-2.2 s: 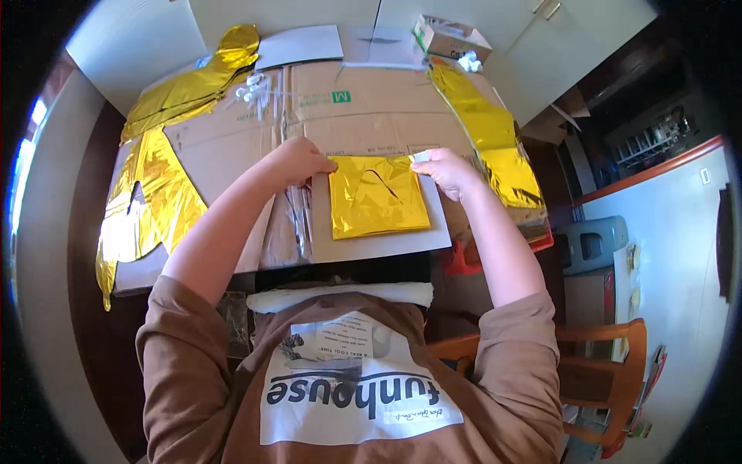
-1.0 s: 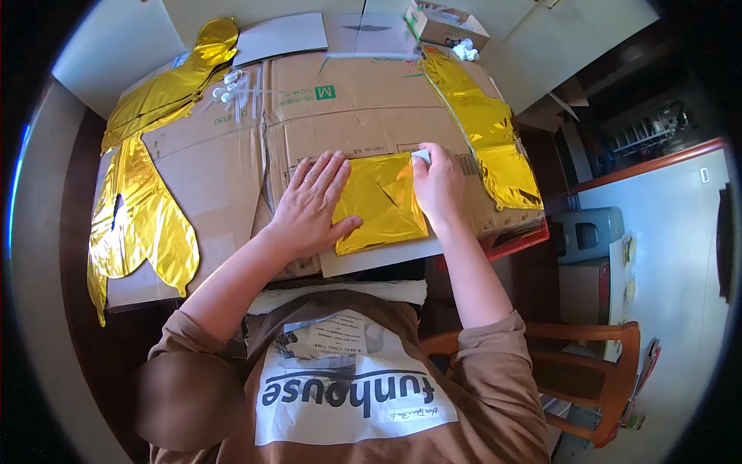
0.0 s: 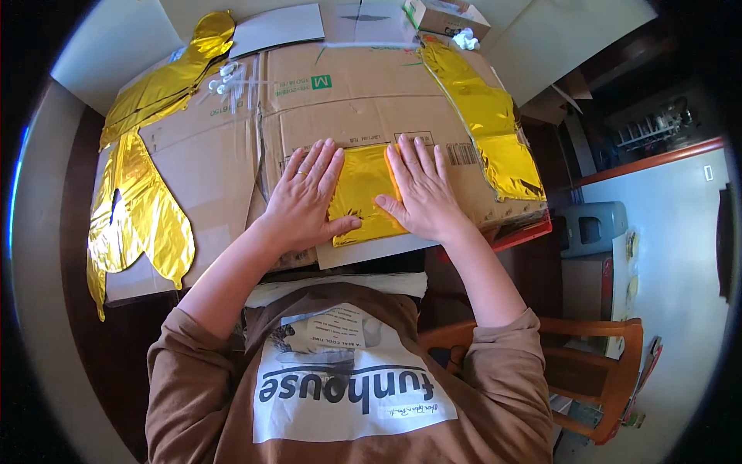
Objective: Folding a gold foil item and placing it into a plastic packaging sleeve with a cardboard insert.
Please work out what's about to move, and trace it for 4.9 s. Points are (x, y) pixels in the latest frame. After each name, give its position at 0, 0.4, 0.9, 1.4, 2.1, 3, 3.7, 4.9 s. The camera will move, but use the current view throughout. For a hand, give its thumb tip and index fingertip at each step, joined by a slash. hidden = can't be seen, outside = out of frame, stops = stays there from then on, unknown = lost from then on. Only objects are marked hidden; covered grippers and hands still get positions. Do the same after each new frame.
white cardboard insert card: (371, 204) (371, 204) (371, 204) (371, 204) (372, 202) (485, 180) (358, 187) (349, 200)
left hand: (355, 219)/(336, 149) (354, 222)/(332, 146) (366, 224)/(350, 160) (370, 225)/(347, 158) (384, 209)/(360, 151) (381, 209)/(360, 146) (374, 209)/(355, 149) (314, 165)/(318, 151)
right hand: (379, 198)/(395, 145) (377, 198)/(393, 146) (406, 183)/(423, 137) unknown

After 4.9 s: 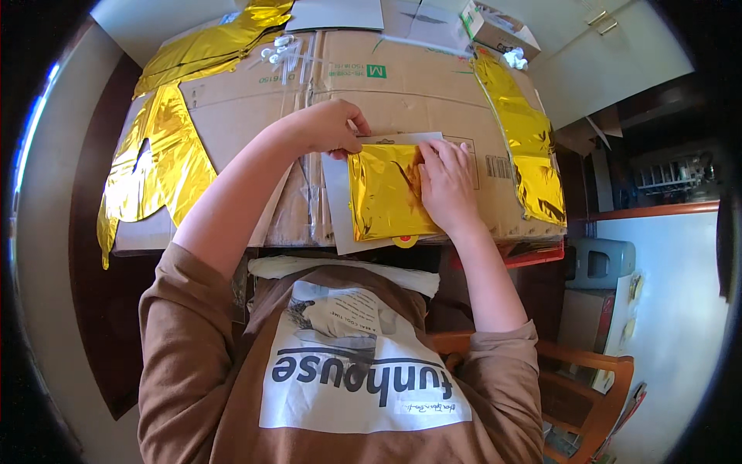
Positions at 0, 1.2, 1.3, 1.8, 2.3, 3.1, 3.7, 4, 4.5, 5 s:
folded gold foil balloon: (393, 191) (376, 196) (375, 196) (374, 196) (381, 201) (378, 200) (375, 199) (379, 198) (374, 196) (372, 196)
left hand: (356, 151)/(361, 138) (333, 156)/(340, 132) (331, 157)/(335, 133) (328, 165)/(333, 155) (330, 160)/(332, 148) (327, 156)/(325, 147) (329, 168)/(326, 150) (326, 171)/(325, 152) (320, 166)/(322, 152) (310, 153)/(310, 147)
right hand: (423, 168)/(423, 143) (389, 184)/(392, 148) (387, 187)/(390, 148) (386, 186)/(389, 146) (345, 204)/(347, 162) (343, 204)/(344, 164) (366, 228)/(364, 187) (362, 263)/(353, 223) (362, 263)/(347, 223) (360, 265)/(343, 223)

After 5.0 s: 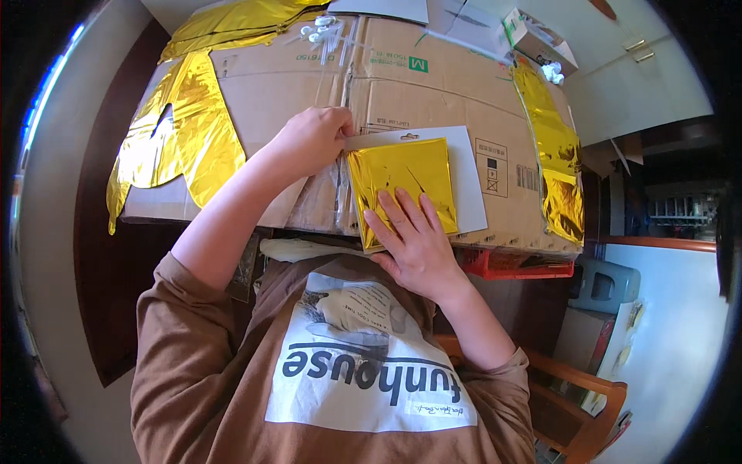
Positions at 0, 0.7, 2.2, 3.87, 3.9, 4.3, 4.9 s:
folded gold foil balloon: (401, 189) (393, 190) (403, 188) (412, 182) stops
left hand: (343, 138)/(343, 131) (363, 182)/(365, 164) (419, 208)/(407, 146) (410, 215)/(396, 148) (410, 215)/(397, 149) (410, 215)/(397, 149) (410, 207)/(398, 146)
right hand: (379, 258)/(369, 213) (391, 196)/(400, 150) (405, 186)/(412, 146) (449, 149)/(441, 140) (449, 146)/(443, 138) (461, 217)/(473, 226) (444, 227)/(439, 236)

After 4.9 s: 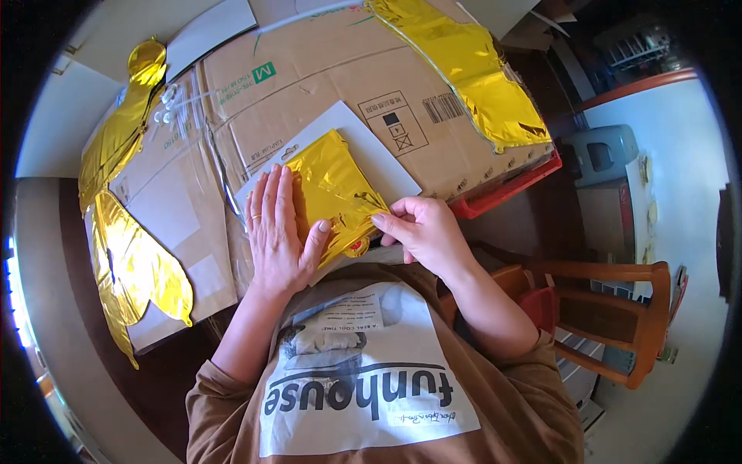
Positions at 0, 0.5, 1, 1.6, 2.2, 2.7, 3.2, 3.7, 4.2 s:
left hand: (327, 221)/(284, 170) (332, 216)/(289, 168) (335, 217)/(295, 167) (339, 220)/(289, 170) (335, 200)/(312, 150) (325, 181)/(322, 146) (329, 187)/(324, 146) stops
right hand: (376, 216)/(381, 223) (382, 203)/(380, 211) (387, 208)/(389, 184) (383, 224)/(380, 197) (373, 253)/(353, 216) (374, 252)/(353, 215) (350, 273)/(347, 221) (346, 298)/(318, 266) (357, 261)/(355, 207)

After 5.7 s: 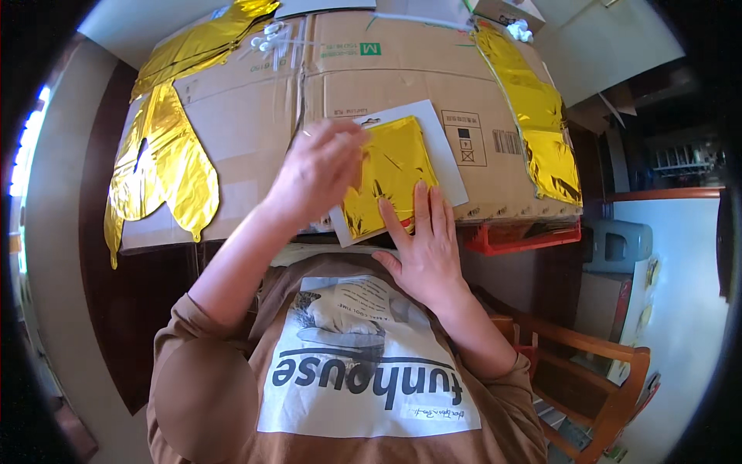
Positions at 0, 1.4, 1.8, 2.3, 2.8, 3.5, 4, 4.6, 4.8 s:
folded gold foil balloon: (381, 177) (376, 180) (374, 181) (381, 174) (394, 174) (408, 168) (406, 176) stops
white cardboard insert card: (391, 169) (391, 169) (391, 169) (389, 171) (400, 172) (408, 166) stops
left hand: (354, 158)/(367, 134) (337, 175)/(334, 147) (334, 194)/(330, 156) (337, 204)/(330, 155) (348, 201)/(351, 149) (360, 188)/(366, 117) (333, 188)/(337, 151) unknown
right hand: (380, 255)/(384, 201) (353, 194)/(357, 136) (372, 189)/(375, 137) (420, 206)/(420, 171) (428, 210)/(433, 178) (434, 204)/(449, 177) (389, 78)/(391, 76) (272, 35)/(276, 33) (277, 43)/(281, 38)

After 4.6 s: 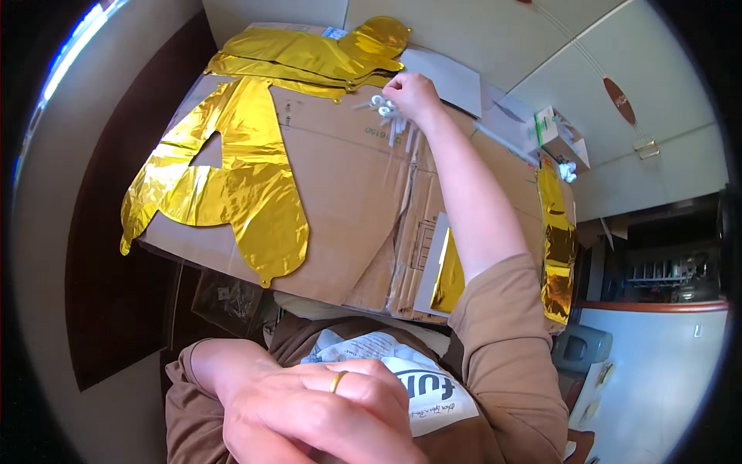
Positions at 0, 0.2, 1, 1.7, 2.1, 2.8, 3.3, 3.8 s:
folded gold foil balloon: (452, 276) (452, 276) (452, 276) (458, 269) (452, 254) (456, 248) (459, 255) (459, 253)
small white ribbon coil: hidden hidden hidden (494, 292) (489, 291) (472, 274) (473, 284) hidden
left hand: outside outside outside (428, 306)/(444, 292) (422, 289)/(442, 280) (454, 257)/(456, 244) (448, 265)/(459, 256) (446, 269)/(454, 258)
right hand: (385, 95)/(386, 94) (379, 101)/(383, 98) (372, 100)/(379, 100) (494, 290)/(495, 289) (489, 289)/(492, 289) (473, 287)/(483, 278) (457, 328)/(467, 314) (490, 289)/(496, 286)

